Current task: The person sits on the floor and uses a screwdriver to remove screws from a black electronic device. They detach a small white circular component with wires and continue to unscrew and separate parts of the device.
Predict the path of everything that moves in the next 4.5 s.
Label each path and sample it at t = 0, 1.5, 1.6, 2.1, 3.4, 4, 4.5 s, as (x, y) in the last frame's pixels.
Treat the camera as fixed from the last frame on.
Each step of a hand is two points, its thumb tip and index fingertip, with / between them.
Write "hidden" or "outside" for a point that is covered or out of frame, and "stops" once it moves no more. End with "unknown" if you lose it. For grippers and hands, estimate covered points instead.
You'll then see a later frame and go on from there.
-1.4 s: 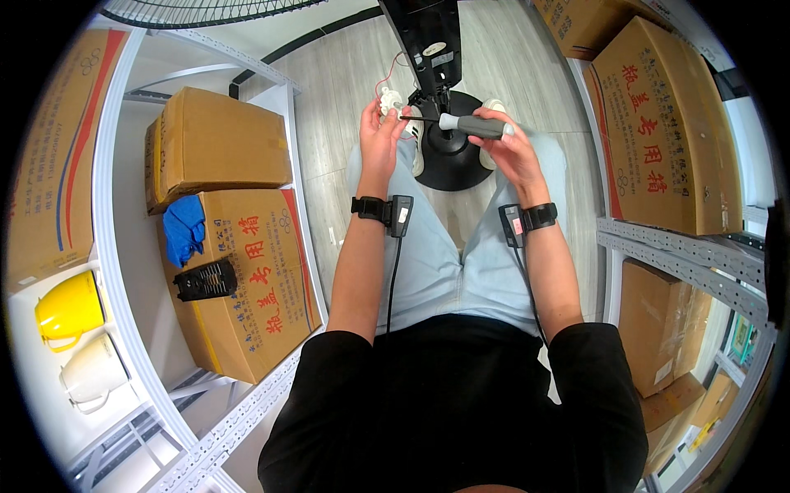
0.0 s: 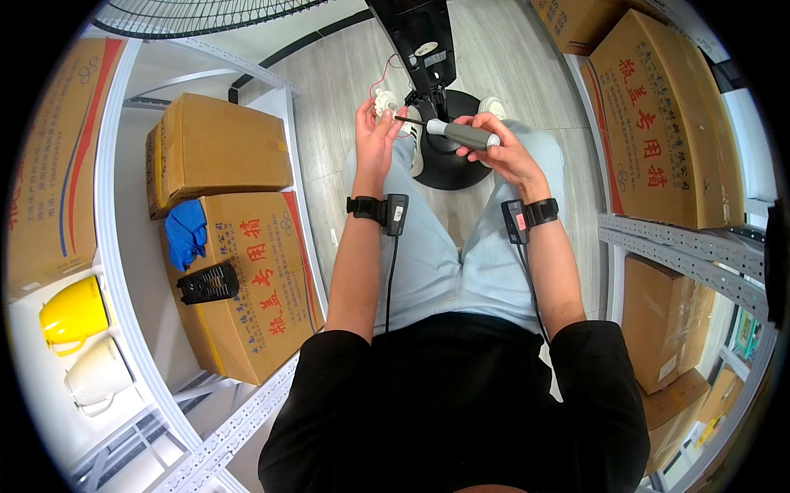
gray-handled screwdriver: (452, 131) (484, 109) (486, 109) (493, 127) (462, 128) (463, 128) (464, 148)
white round timer with red wires: (385, 104) (389, 107) (389, 107) (392, 106) (436, 118) stops
left hand: (387, 111)/(376, 98) (381, 109)/(387, 103) (381, 109)/(388, 103) (386, 112)/(390, 102) (432, 133)/(430, 106) stops
right hand: (492, 146)/(472, 125) (540, 116)/(510, 99) (541, 113)/(510, 97) (537, 104)/(495, 102) (443, 125)/(448, 126) (444, 124)/(447, 124) (450, 123)/(446, 123)

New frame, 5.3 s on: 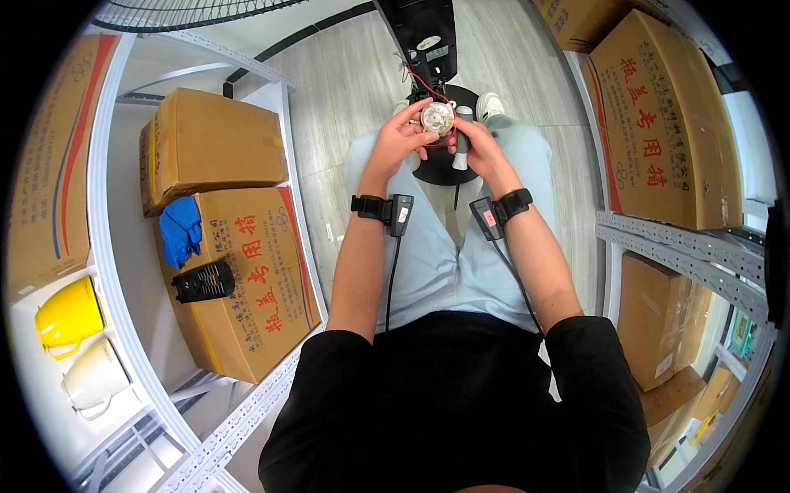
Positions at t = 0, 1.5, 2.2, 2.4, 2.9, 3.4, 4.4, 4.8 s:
right hand: (451, 118)/(445, 123) (445, 114)/(436, 115) (448, 115)/(441, 113) stops

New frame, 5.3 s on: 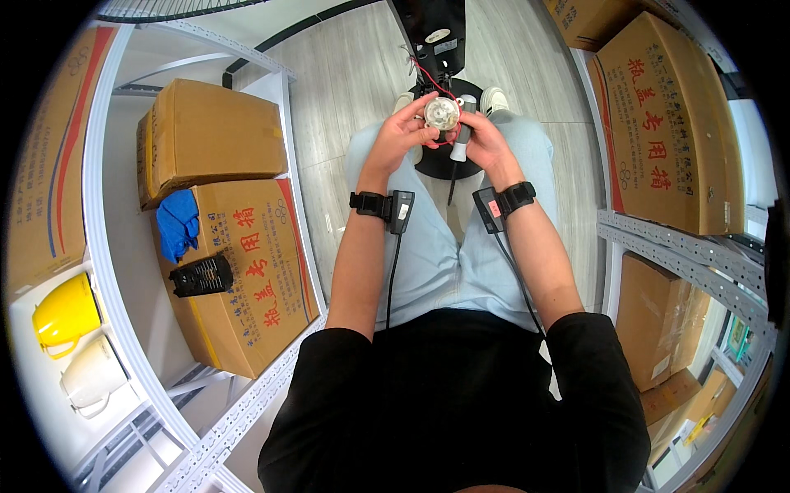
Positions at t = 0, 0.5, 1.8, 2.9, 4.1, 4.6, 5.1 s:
gray-handled screwdriver: (462, 143) (461, 142) (463, 132) (463, 137) (467, 130) (482, 105) (496, 93)
white round timer with red wires: (442, 113) (439, 112) (432, 106) (438, 108) (412, 105) (379, 105) (379, 101)
left hand: (437, 130)/(433, 94) (437, 129)/(431, 94) (432, 118)/(425, 101) (433, 126)/(431, 91) (404, 115)/(407, 90) (364, 109)/(368, 87) (376, 107)/(367, 86)
right hand: (455, 111)/(448, 109) (454, 112)/(446, 107) (447, 110)/(450, 105) (455, 109)/(451, 104) (469, 94)/(462, 99) (513, 91)/(493, 90) (526, 100)/(516, 91)

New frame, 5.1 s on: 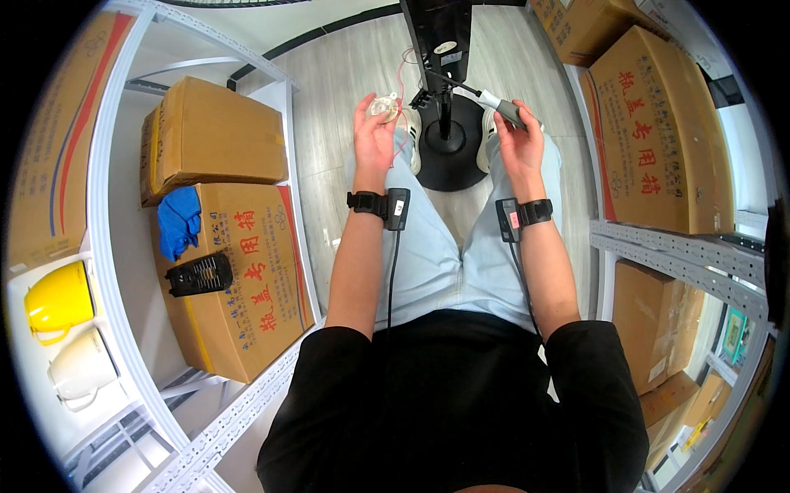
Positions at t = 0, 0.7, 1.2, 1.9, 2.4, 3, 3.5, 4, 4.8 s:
gray-handled screwdriver: (496, 104) (480, 110) (460, 115) (458, 117) (466, 129) (471, 143) (466, 143) (460, 147) (455, 151)
white round timer with red wires: (385, 108) (392, 108) (397, 108) (401, 108) (397, 106) (396, 107) (397, 106) (397, 107) (401, 113)
left hand: (383, 114)/(375, 94) (393, 113)/(384, 93) (399, 113)/(390, 92) (402, 113)/(393, 91) (397, 114)/(389, 91) (396, 114)/(388, 91) (396, 113)/(388, 91) (399, 113)/(388, 91) (407, 122)/(401, 98)
right hand: (524, 110)/(514, 101) (480, 133)/(481, 106) (473, 129)/(459, 107) (472, 123)/(456, 102) (481, 139)/(456, 119) (476, 140)/(455, 125) (467, 140)/(452, 130) (459, 141)/(446, 138) (458, 139)/(442, 142)

